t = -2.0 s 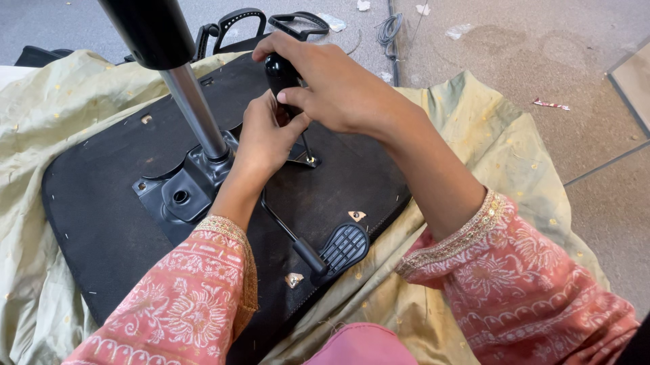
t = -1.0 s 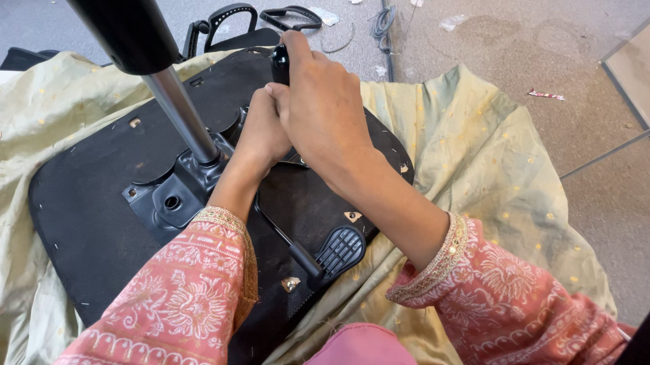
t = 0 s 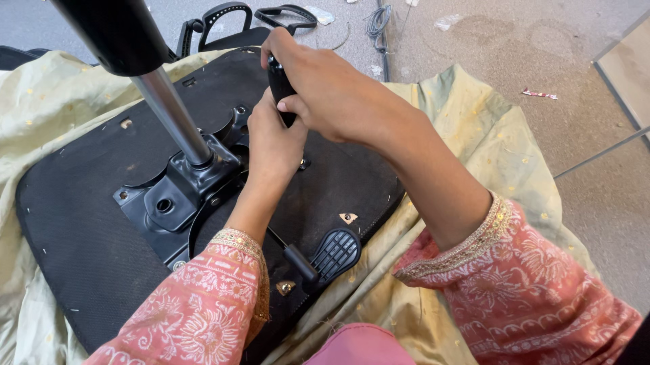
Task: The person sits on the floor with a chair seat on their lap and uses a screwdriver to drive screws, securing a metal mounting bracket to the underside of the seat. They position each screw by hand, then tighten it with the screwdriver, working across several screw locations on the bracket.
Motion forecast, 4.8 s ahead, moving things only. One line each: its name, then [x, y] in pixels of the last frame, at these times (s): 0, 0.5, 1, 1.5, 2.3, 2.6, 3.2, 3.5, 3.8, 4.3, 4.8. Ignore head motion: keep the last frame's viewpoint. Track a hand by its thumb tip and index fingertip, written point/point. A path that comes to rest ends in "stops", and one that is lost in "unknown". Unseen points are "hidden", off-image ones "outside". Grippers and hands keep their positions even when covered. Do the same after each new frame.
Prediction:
black-handled screwdriver: [283, 91] [281, 86] [285, 87] [279, 91] [296, 84] [282, 82] [263, 93] [278, 88] [288, 92] [315, 107] [362, 134]
left hand: [302, 107]/[299, 98] [306, 104]/[305, 111] [304, 114]/[299, 117] [307, 111]/[301, 101] [307, 118]/[305, 112] [299, 121]/[294, 117] [290, 115]/[292, 113] [300, 106]/[295, 103] [315, 108]/[311, 114] [217, 179]/[224, 172] [174, 149]/[174, 141]
right hand: [280, 107]/[275, 60] [274, 101]/[286, 45] [272, 103]/[278, 44] [279, 109]/[261, 69] [277, 95]/[303, 55] [265, 99]/[288, 53] [259, 108]/[254, 56] [261, 98]/[285, 48] [267, 102]/[301, 60] [294, 102]/[335, 77] [351, 125]/[384, 109]

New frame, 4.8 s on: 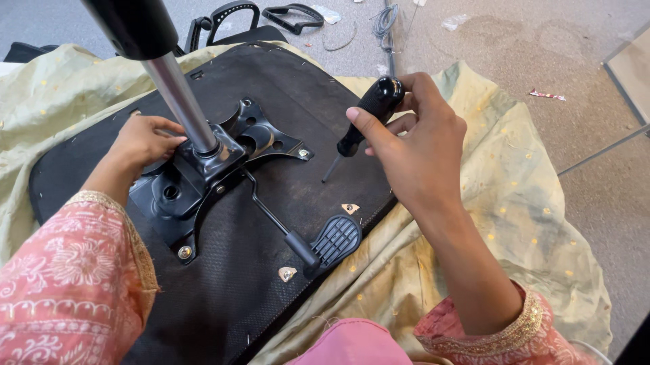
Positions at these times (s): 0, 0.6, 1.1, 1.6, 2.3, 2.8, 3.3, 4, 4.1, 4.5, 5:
black-handled screwdriver: [364, 120] [380, 130] [398, 139] [406, 139] [421, 125] [415, 119] [416, 122] [408, 127] [406, 129] [404, 132] [404, 135]
small metal screw: hidden hidden hidden [263, 177] [350, 193] [357, 199] stops
left hand: [180, 140]/[181, 133] [152, 135]/[146, 137] [268, 169]/[268, 165] [250, 172]/[262, 172] [346, 186]/[350, 188] [354, 197]/[356, 198] stops
right hand: [353, 111]/[385, 96] [374, 119]/[402, 103] [396, 131]/[424, 112] [412, 130]/[435, 111] [424, 112]/[448, 98] [417, 109]/[440, 93] [422, 110]/[451, 89] [409, 111]/[442, 87] [409, 114]/[440, 93] [406, 120]/[436, 98] [400, 122]/[435, 98]

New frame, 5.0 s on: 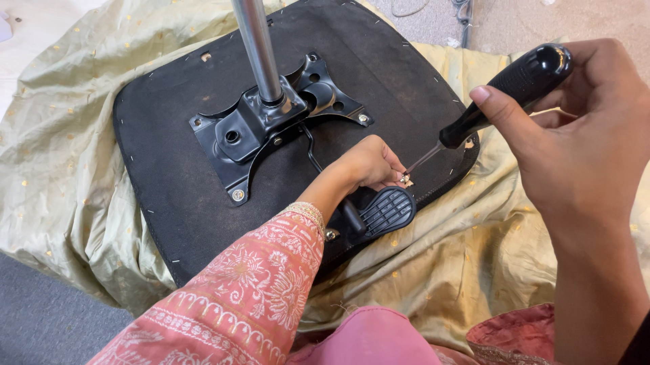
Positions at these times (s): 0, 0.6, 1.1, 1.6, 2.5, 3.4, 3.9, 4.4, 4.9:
black-handled screwdriver: [483, 108] [481, 105] [477, 106] [476, 108] [447, 100] [451, 92] [454, 95] [451, 96] [447, 95]
right hand: [483, 92]/[535, 67] [474, 91]/[526, 67] [470, 89]/[519, 66] [467, 91]/[515, 69] [449, 97]/[440, 32] [408, 90]/[478, 44] [445, 105]/[443, 37] [416, 92]/[483, 36] [425, 106]/[441, 32]

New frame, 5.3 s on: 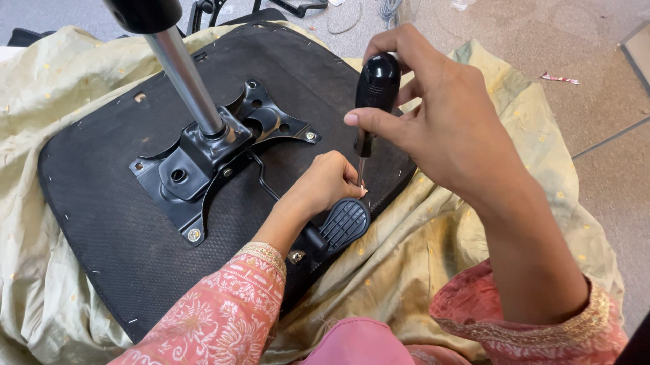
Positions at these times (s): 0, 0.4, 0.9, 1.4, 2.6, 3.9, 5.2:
black-handled screwdriver: [372, 107] [369, 104] [359, 114] [374, 114] [368, 112] [361, 115] [371, 112]
right hand: [350, 120]/[373, 59] [337, 113]/[365, 38] [368, 116]/[347, 49] [345, 106]/[377, 47] [366, 113]/[353, 35] [344, 126]/[338, 65] [344, 105]/[367, 63]

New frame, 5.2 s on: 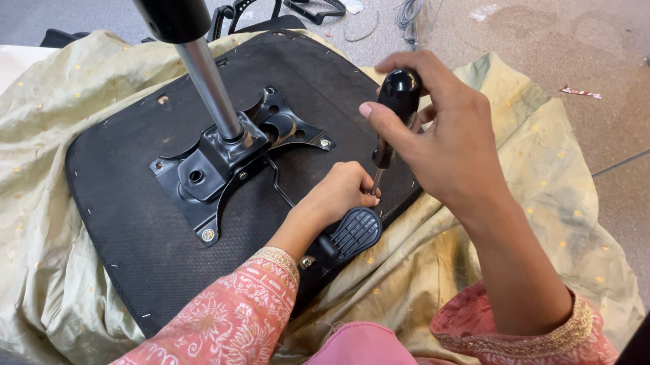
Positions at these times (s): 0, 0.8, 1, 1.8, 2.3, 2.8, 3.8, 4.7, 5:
black-handled screwdriver: [391, 120] [386, 126] [387, 127] [383, 132] [388, 125] [396, 123] [386, 121] stops
left hand: [376, 201]/[373, 197] [376, 201]/[370, 197] [375, 202]/[369, 197] [375, 202]/[373, 195] [350, 163]/[365, 135] [400, 147]/[386, 108] [398, 143]/[387, 106] [396, 149]/[392, 122] [400, 153]/[391, 128]
right hand: [365, 112]/[390, 72] [366, 139]/[384, 82] [362, 131]/[379, 76] [359, 136]/[385, 82] [364, 122]/[395, 81] [371, 124]/[394, 84] [384, 129]/[387, 77] [400, 122]/[383, 68] [383, 125]/[400, 74]

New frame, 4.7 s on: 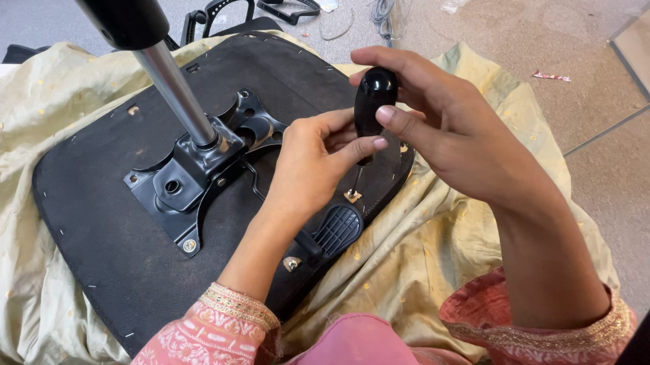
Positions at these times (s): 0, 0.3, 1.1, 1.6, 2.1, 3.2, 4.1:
left hand: [380, 144]/[374, 118] [384, 147]/[374, 123] [379, 157]/[370, 118] [366, 144]/[365, 111] [382, 150]/[370, 114] [373, 147]/[358, 116] [366, 149]/[356, 115]
right hand: [382, 116]/[361, 63] [365, 120]/[378, 68] [375, 130]/[363, 80] [373, 128]/[370, 70] [367, 136]/[379, 80] [378, 126]/[362, 67] [372, 130]/[356, 82]

